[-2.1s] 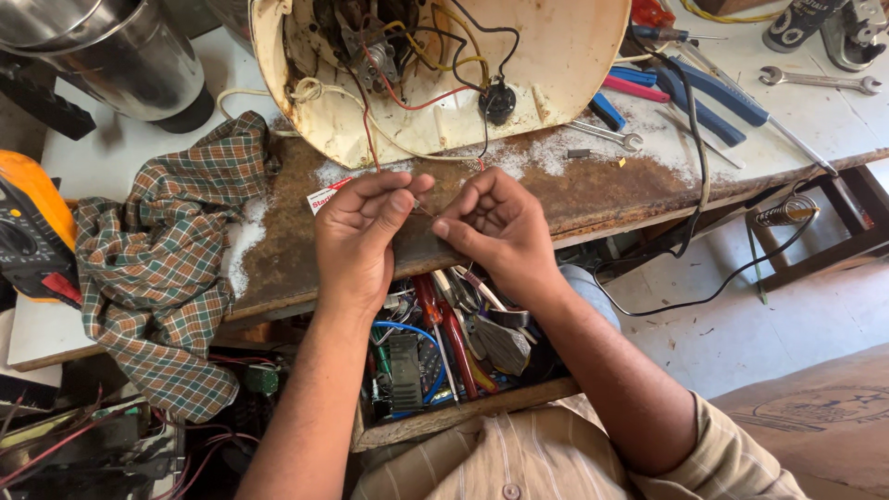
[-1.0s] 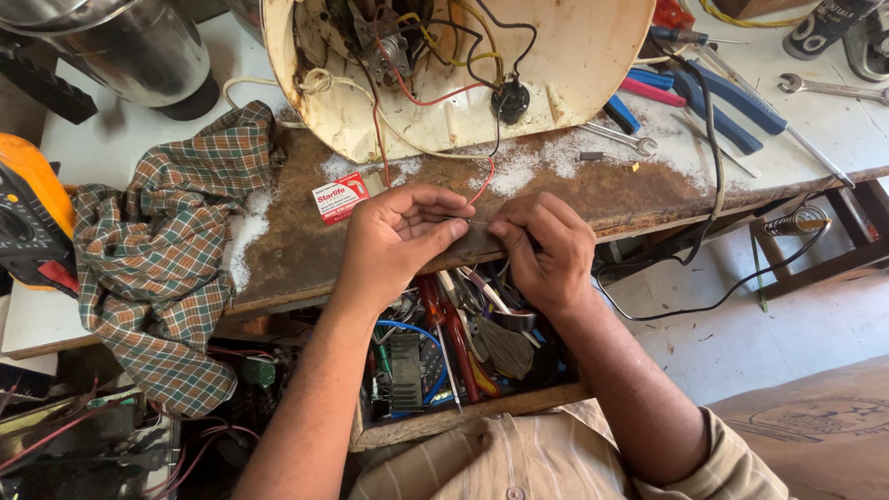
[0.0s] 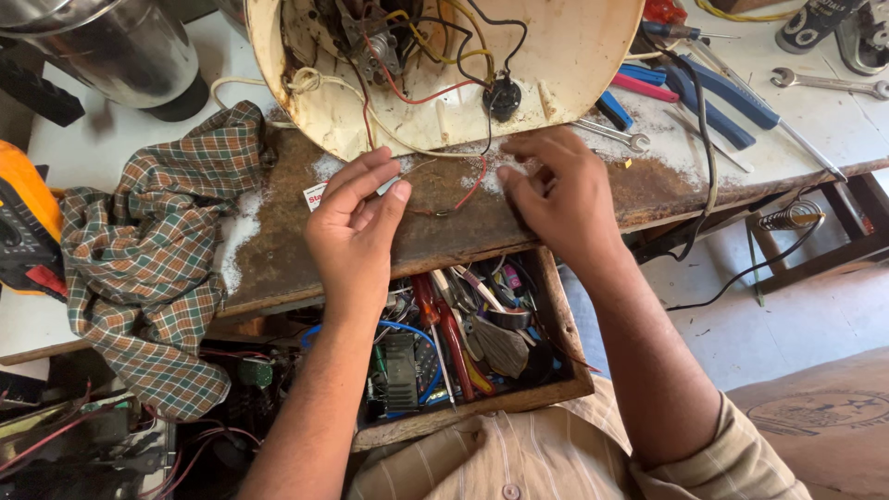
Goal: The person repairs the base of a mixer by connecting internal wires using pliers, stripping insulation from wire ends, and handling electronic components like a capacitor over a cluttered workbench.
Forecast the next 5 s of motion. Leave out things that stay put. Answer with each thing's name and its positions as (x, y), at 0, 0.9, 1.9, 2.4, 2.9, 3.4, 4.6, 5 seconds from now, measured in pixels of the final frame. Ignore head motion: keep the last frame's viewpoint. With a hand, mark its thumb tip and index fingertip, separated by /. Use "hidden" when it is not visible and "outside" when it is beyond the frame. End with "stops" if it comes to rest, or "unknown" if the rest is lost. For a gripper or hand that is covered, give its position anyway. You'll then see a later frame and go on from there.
small black sleeve tube: hidden (407, 196) (417, 200) (419, 201) (415, 201) (431, 212) hidden hidden
tiny indicator bulb with wire leads: hidden hidden (486, 190) (486, 193) (454, 192) (473, 214) (476, 222) (477, 222)
left hand: (398, 190)/(390, 168) (424, 203)/(419, 183) (432, 206)/(430, 190) (436, 209)/(434, 193) (432, 203)/(430, 186) (450, 219)/(453, 205) (456, 210)/(458, 217) (447, 192)/(432, 253)
right hand: (505, 174)/(509, 150) (516, 191)/(506, 186) (500, 192)/(495, 175) (497, 196)/(491, 181) (488, 200)/(492, 167) (488, 215)/(496, 211) (497, 223)/(506, 217) (499, 223)/(511, 216)

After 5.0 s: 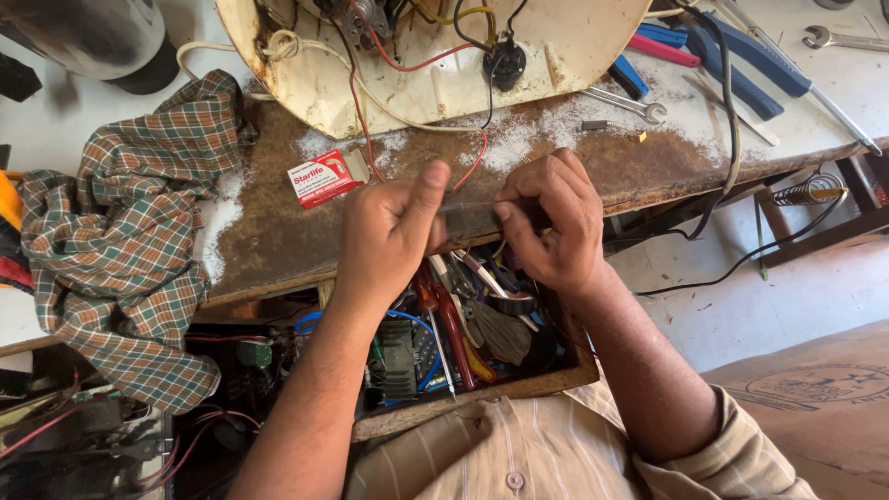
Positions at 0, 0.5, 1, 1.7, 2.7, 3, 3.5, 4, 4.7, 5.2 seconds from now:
tiny indicator bulb with wire leads: (478, 206) (485, 205) (481, 209) (486, 199) (426, 196) (425, 196) (487, 193) (484, 200) (476, 207) (478, 206)
left hand: (444, 173)/(429, 239) (476, 218)/(453, 198) (461, 185)/(445, 231) (464, 212)/(452, 196) (409, 173)/(408, 236) (410, 175)/(407, 236) (434, 192)/(403, 239) (443, 193)/(409, 238) (456, 198)/(426, 232) (448, 193)/(415, 237)
right hand: (502, 206)/(516, 199) (505, 204)/(517, 198) (502, 209)/(516, 202) (506, 202)/(516, 197) (518, 146)/(521, 127) (512, 153)/(528, 132) (501, 194)/(499, 169) (492, 198)/(495, 188) (491, 212)/(488, 194) (489, 210)/(488, 191)

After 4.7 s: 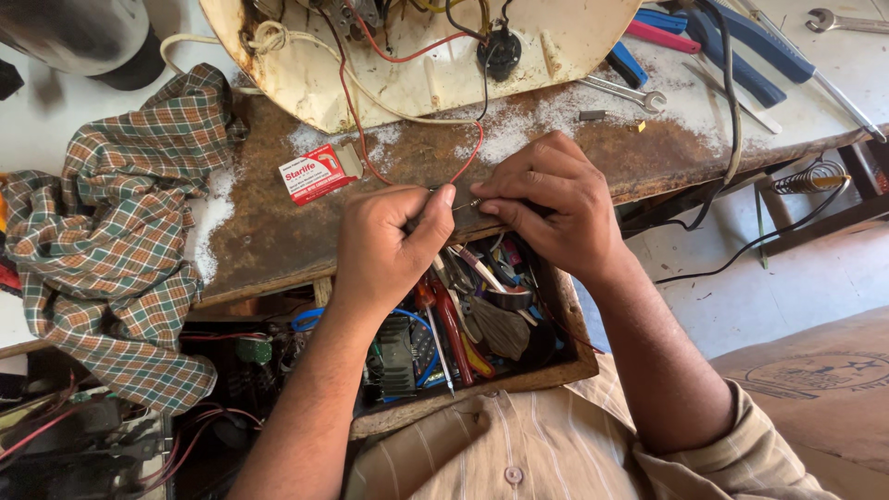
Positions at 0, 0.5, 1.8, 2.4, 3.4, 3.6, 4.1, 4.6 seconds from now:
tiny indicator bulb with wire leads: (472, 204) (475, 202) (481, 204) (478, 204) (488, 206) (487, 206) (488, 193) (485, 199)
left hand: (452, 195)/(421, 230) (443, 190)/(410, 235) (459, 194)/(431, 231) (469, 196)/(451, 221) (475, 208)/(471, 203) (474, 206)/(460, 195) (459, 191)/(454, 191) (456, 198)/(452, 200)
right hand: (488, 209)/(484, 191) (485, 207)/(485, 187) (482, 215)/(499, 193) (480, 217)/(497, 195) (477, 220)/(476, 152) (474, 221)/(476, 152) (496, 214)/(509, 173) (500, 204)/(509, 187)

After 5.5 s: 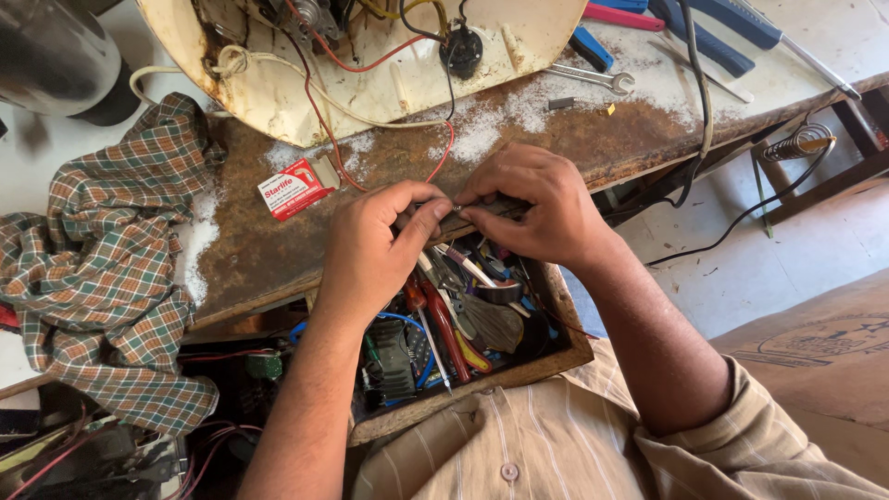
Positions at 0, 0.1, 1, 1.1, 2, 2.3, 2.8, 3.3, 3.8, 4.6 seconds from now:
tiny indicator bulb with wire leads: (457, 208) (456, 207) (462, 216) (458, 224) (454, 267) (454, 255) (476, 221) (453, 204) (466, 207) (459, 206)
left hand: (445, 208)/(441, 200) (446, 209)/(442, 201) (459, 232)/(445, 218) (460, 232)/(441, 216) (452, 283)/(445, 267) (455, 262)/(450, 255) (469, 231)/(470, 212) (454, 210)/(450, 202) (459, 215)/(455, 198) (459, 215)/(455, 188)
right hand: (472, 214)/(471, 196) (470, 208)/(468, 198) (472, 228)/(514, 213) (473, 225)/(512, 219) (467, 274)/(538, 280) (465, 265)/(532, 276) (489, 224)/(513, 221) (717, 84)/(709, 61) (479, 227)/(491, 194) (485, 229)/(481, 190)

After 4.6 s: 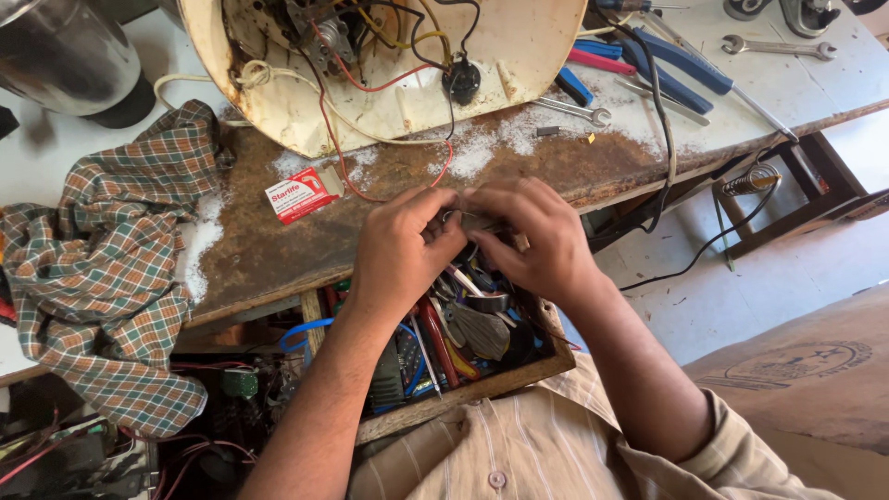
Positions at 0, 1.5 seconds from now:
right hand: (481, 234)/(480, 197) (476, 214)/(479, 210)

